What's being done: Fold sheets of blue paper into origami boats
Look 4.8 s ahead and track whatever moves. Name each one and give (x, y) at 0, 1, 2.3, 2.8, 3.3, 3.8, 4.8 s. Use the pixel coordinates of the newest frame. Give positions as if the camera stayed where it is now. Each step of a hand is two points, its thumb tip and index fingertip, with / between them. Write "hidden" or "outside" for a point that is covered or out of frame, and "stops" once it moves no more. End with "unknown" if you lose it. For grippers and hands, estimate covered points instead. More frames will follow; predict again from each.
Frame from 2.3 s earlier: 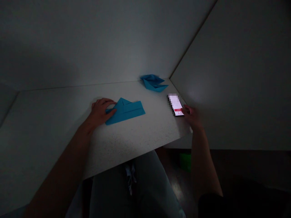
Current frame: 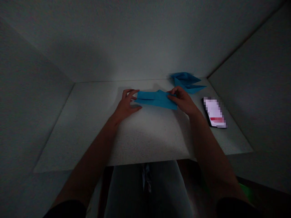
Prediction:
blue origami paper sheet: (157, 99) (151, 92) (150, 92) (150, 93) (151, 95) (153, 96) (153, 87)
left hand: (141, 107)/(139, 91) (139, 96)/(136, 99) (137, 93)/(134, 95) (136, 92)/(133, 97) (138, 94)/(134, 93) (135, 93)/(135, 94) (136, 94)/(136, 96)
right hand: (167, 96)/(172, 95) (164, 96)/(164, 95) (164, 96)/(165, 95) (164, 97)/(165, 98) (164, 96)/(164, 94) (169, 90)/(167, 92) (167, 92)/(169, 94)

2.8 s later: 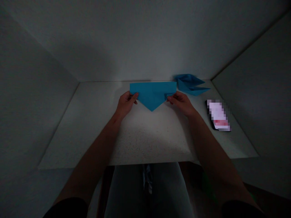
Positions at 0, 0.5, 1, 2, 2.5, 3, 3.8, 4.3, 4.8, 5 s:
blue origami paper sheet: (153, 94) (154, 96) (156, 97) (156, 88) (154, 89) (157, 91) (151, 105) (152, 107) stops
left hand: (139, 93)/(136, 97) (141, 95)/(137, 94) (138, 94)/(138, 95) (139, 94)/(139, 96) (141, 97)/(137, 93) (143, 101)/(140, 99) (145, 106)/(141, 98) (145, 105)/(145, 104) (146, 109)/(146, 104) (147, 110)/(147, 104)
right hand: (167, 98)/(168, 99) (167, 97)/(167, 95) (172, 92)/(170, 93) (170, 93)/(172, 95) (168, 96)/(170, 91) (169, 94)/(169, 89) (157, 109)/(153, 105) (161, 105)/(158, 103) (159, 105)/(162, 103) (160, 105)/(163, 105)

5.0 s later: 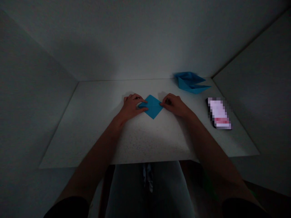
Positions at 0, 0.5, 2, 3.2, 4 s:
blue origami paper sheet: (152, 107) (152, 107) (153, 99) (151, 105) (153, 106)
left hand: (147, 109)/(147, 103) (146, 108)/(146, 100) (146, 100)/(143, 97) (153, 113)/(149, 98) (156, 114)/(152, 94)
right hand: (160, 104)/(163, 104) (160, 105)/(163, 103) (160, 100)/(161, 96) (151, 109)/(150, 96) (152, 108)/(150, 92)

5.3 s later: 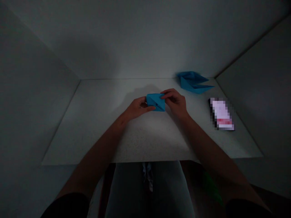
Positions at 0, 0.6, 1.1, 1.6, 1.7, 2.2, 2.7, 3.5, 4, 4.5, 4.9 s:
blue origami paper sheet: (156, 102) (153, 102) (154, 101) (154, 98) (154, 97) (154, 92) (153, 96) (150, 96) (176, 94) (188, 93) (186, 94)
left hand: (155, 108)/(153, 103) (152, 101)/(150, 104) (151, 97)/(150, 105) (148, 94)/(147, 102) (145, 92)/(147, 97) (139, 89)/(139, 90) (142, 90)/(143, 96) (131, 85)/(141, 90) stops
right hand: (163, 98)/(161, 99) (157, 101)/(158, 101) (160, 98)/(159, 100) (164, 94)/(163, 98) (164, 93)/(164, 97) (167, 92)/(170, 96) (162, 96)/(164, 102) (161, 103)/(157, 99) (189, 91)/(185, 91) (204, 88)/(203, 86) (188, 94)/(189, 94)

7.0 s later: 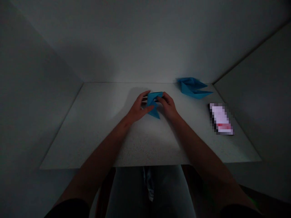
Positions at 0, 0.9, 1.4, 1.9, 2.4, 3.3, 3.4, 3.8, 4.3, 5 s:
blue origami paper sheet: (154, 102) (153, 98) (157, 98) (155, 101) (151, 101) (151, 98) (150, 100) (154, 105) (154, 113) (153, 109)
left hand: (154, 107)/(151, 92) (155, 104)/(150, 96) (154, 104)/(150, 92) (152, 101)/(149, 92) (142, 93)/(140, 91) (144, 94)/(146, 96) (142, 93)/(145, 100) (146, 94)/(146, 97) (148, 100)/(147, 97) (149, 100)/(146, 101)
right hand: (157, 97)/(158, 101) (153, 103)/(155, 103) (161, 93)/(160, 96) (161, 92)/(158, 91) (154, 99)/(154, 97) (158, 96)/(159, 89) (154, 100)/(156, 94) (158, 102)/(161, 102) (157, 108)/(155, 107) (157, 104)/(158, 106)

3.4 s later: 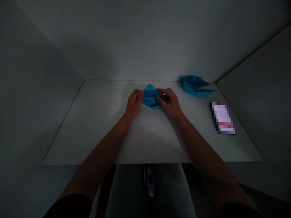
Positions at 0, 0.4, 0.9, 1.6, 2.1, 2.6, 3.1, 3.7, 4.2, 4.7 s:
blue origami paper sheet: (151, 97) (155, 103) (156, 111) (154, 107) (153, 102) (154, 96) (153, 108) (105, 128) (111, 121) (111, 121)
blue paper boat: (198, 92) (198, 92) (198, 92) (198, 92) (198, 92) (198, 92) (198, 92) (198, 92) (198, 92) (209, 88)
left hand: (144, 91)/(146, 97) (147, 92)/(147, 95) (149, 98)/(148, 95) (150, 98)/(147, 99) (131, 86)/(132, 91) (124, 84)/(123, 87) (117, 81)/(115, 84) (117, 113)/(107, 106) (187, 91)/(191, 84) (194, 88)/(196, 88)
right hand: (156, 98)/(157, 92) (159, 100)/(162, 100) (158, 106)/(156, 105) (158, 102)/(159, 104) (164, 93)/(165, 96) (178, 87)/(171, 84) (169, 93)/(171, 94) (171, 89)/(168, 91) (169, 91)/(165, 93) unknown

